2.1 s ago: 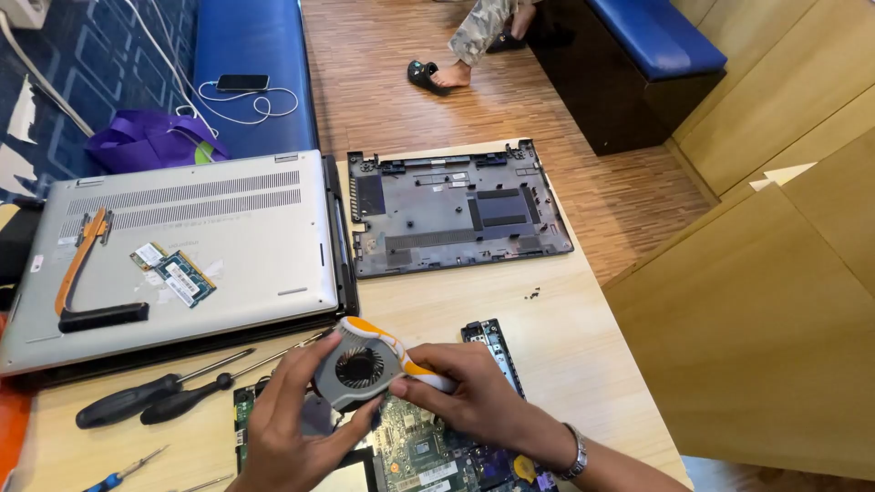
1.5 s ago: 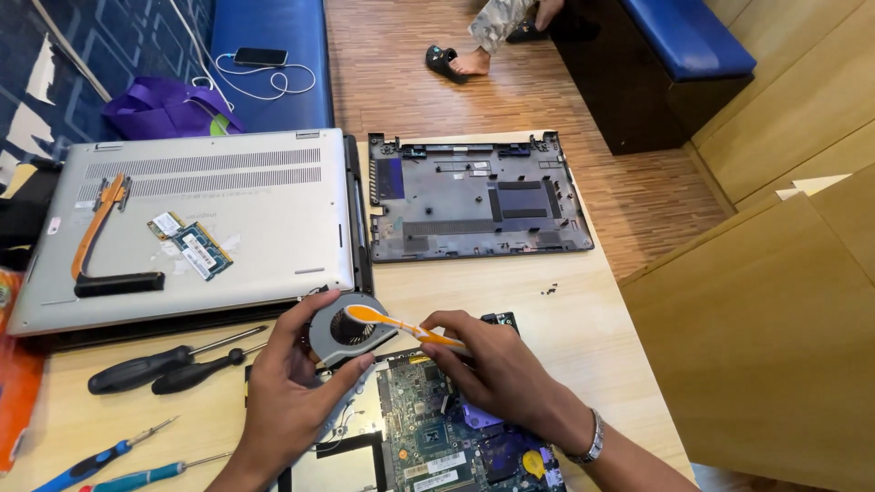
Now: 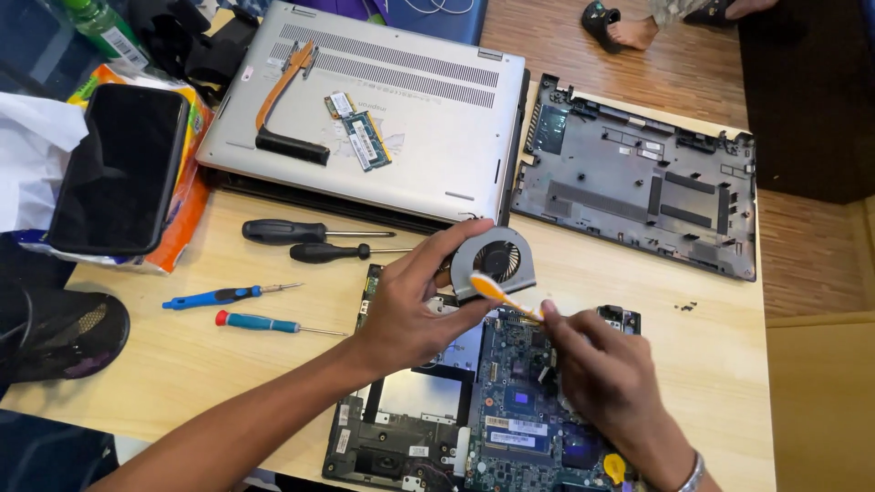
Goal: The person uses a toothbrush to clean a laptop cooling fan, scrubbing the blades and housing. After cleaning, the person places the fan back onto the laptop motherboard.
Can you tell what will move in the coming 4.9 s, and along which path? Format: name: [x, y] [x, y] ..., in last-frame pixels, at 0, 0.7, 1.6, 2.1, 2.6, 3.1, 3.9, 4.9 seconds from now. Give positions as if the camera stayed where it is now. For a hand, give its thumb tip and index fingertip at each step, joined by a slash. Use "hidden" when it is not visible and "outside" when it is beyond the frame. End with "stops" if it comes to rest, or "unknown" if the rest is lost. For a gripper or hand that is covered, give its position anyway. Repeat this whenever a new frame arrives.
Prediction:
gray laptop cooling fan: [494, 262] [497, 270] [500, 275] [485, 273] [468, 262] [459, 258] [482, 264] [501, 268]
orange and white toothbrush: [526, 310] [540, 297] [560, 289] [522, 307] [525, 313] [520, 316] [501, 307] [503, 319]
left hand: [497, 305]/[484, 223] [500, 308]/[491, 233] [502, 317]/[493, 236] [485, 314]/[470, 233] [469, 303]/[448, 225] [461, 298]/[437, 220] [484, 309]/[468, 226] [502, 314]/[489, 231]
right hand: [555, 328]/[546, 306] [557, 320]/[555, 311] [579, 310]/[581, 286] [574, 325]/[555, 303] [556, 323]/[552, 303] [545, 328]/[547, 310] [557, 334]/[533, 301] [563, 341]/[529, 312]

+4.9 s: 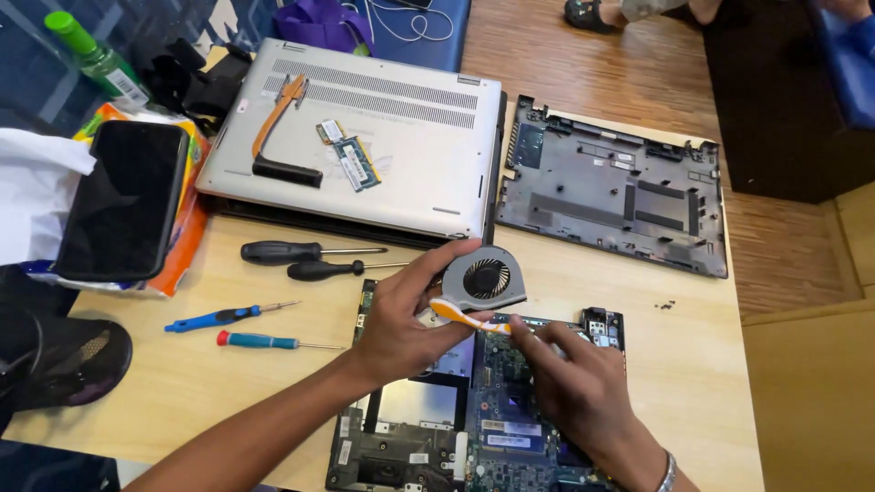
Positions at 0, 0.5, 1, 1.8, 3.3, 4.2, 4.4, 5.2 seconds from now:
gray laptop cooling fan: [485, 277] [491, 291] [517, 324] [506, 325] [475, 321] [468, 299] [471, 298] [514, 343]
orange and white toothbrush: [492, 327] [500, 329] [572, 307] [567, 334] [546, 326] [552, 323] [557, 319] [561, 289]
left hand: [489, 320]/[472, 243] [491, 327]/[479, 256] [501, 354]/[500, 271] [495, 328]/[490, 339] [468, 331]/[463, 344] [457, 320]/[459, 328] [459, 324]/[462, 329] [507, 370]/[502, 370]
right hand: [551, 345]/[515, 318] [542, 348]/[519, 326] [536, 338]/[560, 348] [575, 346]/[564, 331] [559, 342]/[560, 323] [570, 334]/[572, 317] [568, 339]/[568, 321] [528, 339]/[539, 355]

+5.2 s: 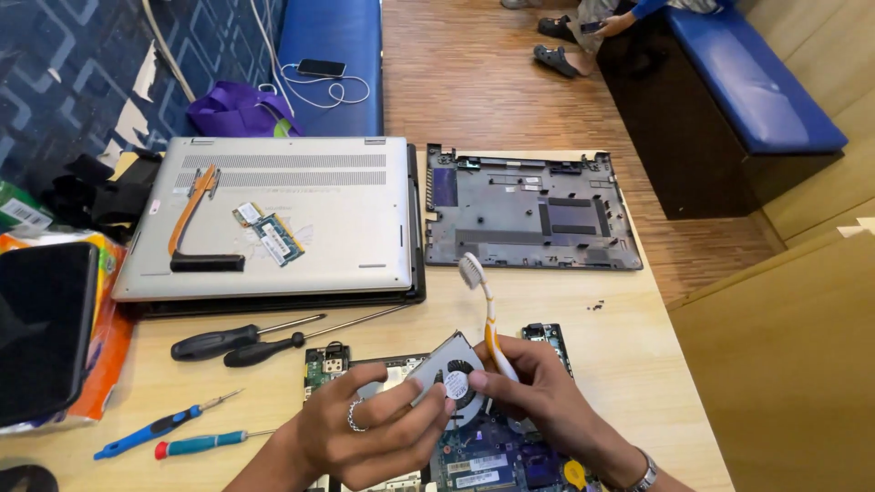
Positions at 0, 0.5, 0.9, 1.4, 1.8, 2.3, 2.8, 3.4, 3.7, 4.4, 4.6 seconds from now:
gray laptop cooling fan: [454, 383] [456, 365] [441, 331] [449, 327] [420, 307] [412, 307] [409, 305] [413, 316] [413, 315] [397, 304] [391, 298]
orange and white toothbrush: [489, 318] [500, 313] [507, 302] [491, 315] [470, 332] [464, 334] [459, 340] [474, 325] [473, 325] [477, 324] [465, 332]
left hand: [448, 413]/[442, 414] [410, 372]/[434, 347] [401, 336]/[419, 321] [411, 344]/[434, 334] [399, 335]/[408, 322] [398, 336]/[403, 328] [391, 336]/[398, 319] [391, 344]/[405, 329] [394, 342]/[404, 320] [378, 331]/[392, 315] [370, 321]/[380, 308]
right hand: [468, 375]/[484, 387] [478, 363]/[480, 363] [507, 342]/[495, 306] [491, 352]/[485, 324] [499, 355]/[482, 324] [489, 352]/[476, 336] [487, 357]/[470, 336] [500, 350]/[489, 325] [499, 351]/[483, 322] [498, 350]/[491, 327] [493, 359]/[478, 328]

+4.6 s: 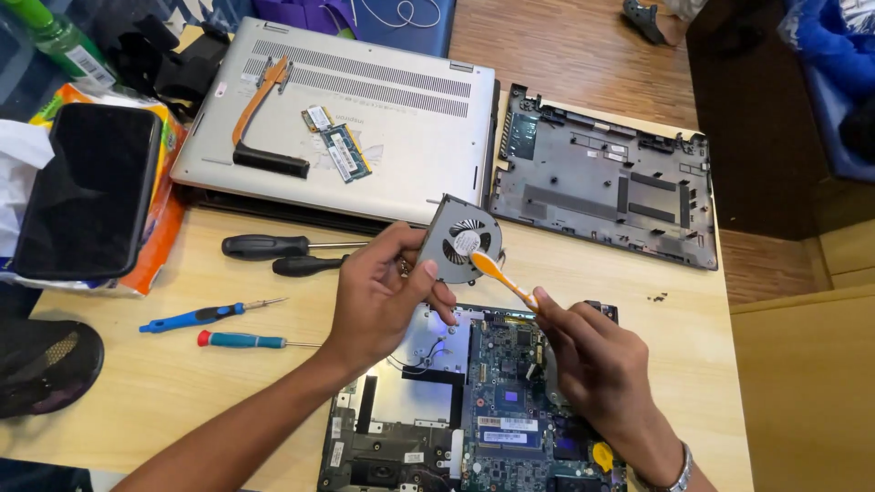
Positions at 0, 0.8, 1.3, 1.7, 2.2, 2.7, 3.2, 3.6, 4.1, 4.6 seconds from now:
gray laptop cooling fan: [463, 242] [506, 305] [513, 333] [481, 274] [466, 266] [454, 256] [461, 257] [454, 252] [465, 259] [472, 270]
orange and white toothbrush: [522, 295] [577, 287] [583, 322] [509, 331] [516, 313] [525, 346] [499, 317] [543, 276] [509, 332] [586, 259]
left hand: [438, 262]/[446, 250] [471, 318]/[482, 308] [491, 344]/[498, 325] [439, 278]/[457, 279] [433, 274]/[452, 280] [424, 266]/[440, 273] [441, 267]/[444, 273] [438, 258]/[435, 270] [443, 269]/[445, 277] [473, 293]/[463, 296]
right hand: [545, 329]/[540, 294] [536, 340]/[538, 292] [536, 347]/[541, 329] [522, 353]/[527, 327] [528, 347]/[529, 336] [544, 363]/[539, 343] [531, 344]/[517, 341] [548, 315]/[552, 291] [525, 353]/[520, 346] [581, 295]/[583, 283]

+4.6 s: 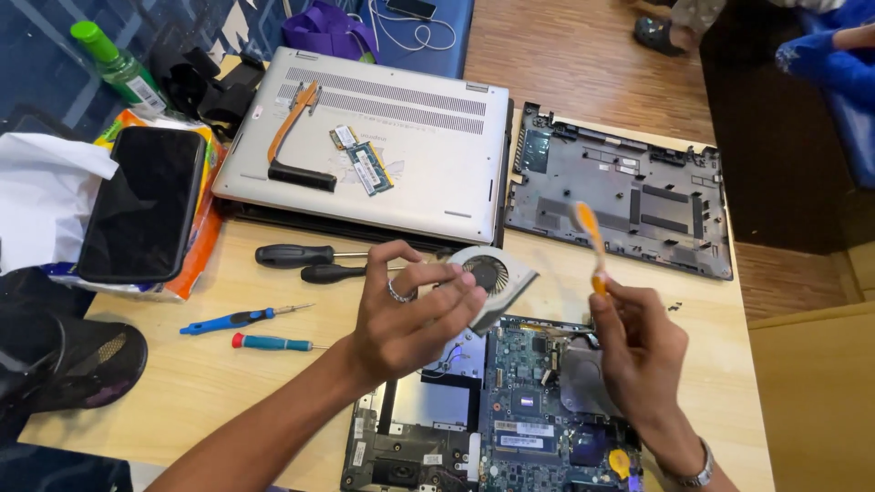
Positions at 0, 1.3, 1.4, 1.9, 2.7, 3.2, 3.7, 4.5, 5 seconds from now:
gray laptop cooling fan: [487, 279] [486, 292] [486, 296] [485, 290] [475, 278] [470, 272] [466, 267] [481, 282] [485, 285]
orange and white toothbrush: [599, 269] [542, 306] [537, 314] [530, 318] [544, 302] [527, 321] [517, 326] [541, 303] [542, 302]
left hand: [488, 300]/[478, 303] [479, 307]/[484, 299] [480, 312]/[489, 302] [480, 311]/[485, 306] [470, 293]/[470, 294] [464, 291]/[469, 295] [460, 283]/[460, 293] [475, 296]/[481, 294] [479, 299]/[483, 299]
right hand: [595, 304]/[597, 292] [560, 336]/[557, 310] [564, 334]/[554, 316] [549, 342]/[542, 334] [566, 330]/[557, 314] [547, 347]/[542, 325] [543, 355]/[533, 337] [557, 337]/[555, 308] [561, 335]/[555, 311]

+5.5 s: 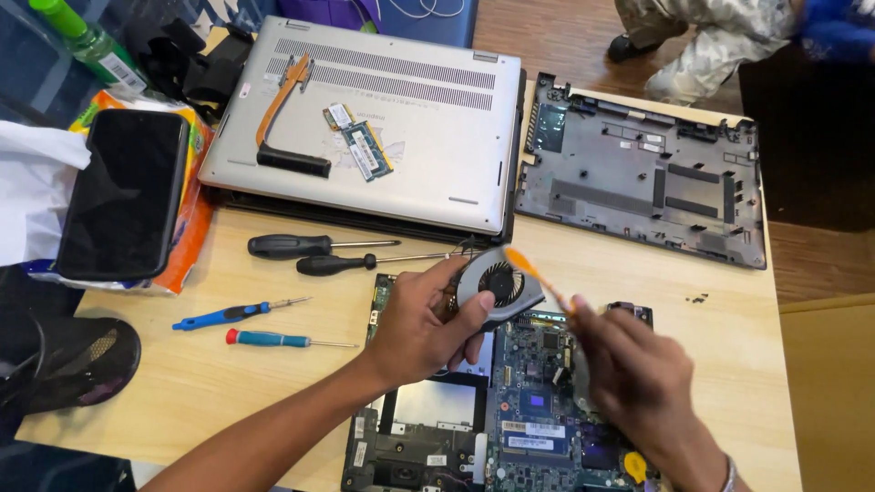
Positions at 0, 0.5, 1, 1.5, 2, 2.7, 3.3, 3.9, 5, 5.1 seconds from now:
gray laptop cooling fan: [499, 284] [499, 277] [498, 260] [498, 265] [506, 276] [507, 274] [530, 310] [520, 306] [507, 287] [507, 289]
orange and white toothbrush: [559, 298] [556, 299] [564, 298] [566, 290] [579, 278] [550, 302] [608, 276] [612, 351] [578, 313] [590, 293]
left hand: [490, 300]/[500, 291] [494, 302]/[501, 285] [475, 287]/[496, 276] [479, 289]/[493, 287] [485, 299]/[503, 291] [482, 296]/[497, 293] [496, 303]/[517, 304] [491, 303]/[513, 297] [477, 303]/[494, 281] [465, 300]/[489, 282]
right hand: [577, 327]/[569, 318] [571, 333]/[570, 321] [588, 329]/[577, 310] [583, 328]/[581, 305] [590, 317]/[593, 297] [571, 327]/[563, 319] [593, 315]/[580, 304] [605, 358]/[607, 337] [582, 334]/[586, 325] [591, 322]/[597, 313]

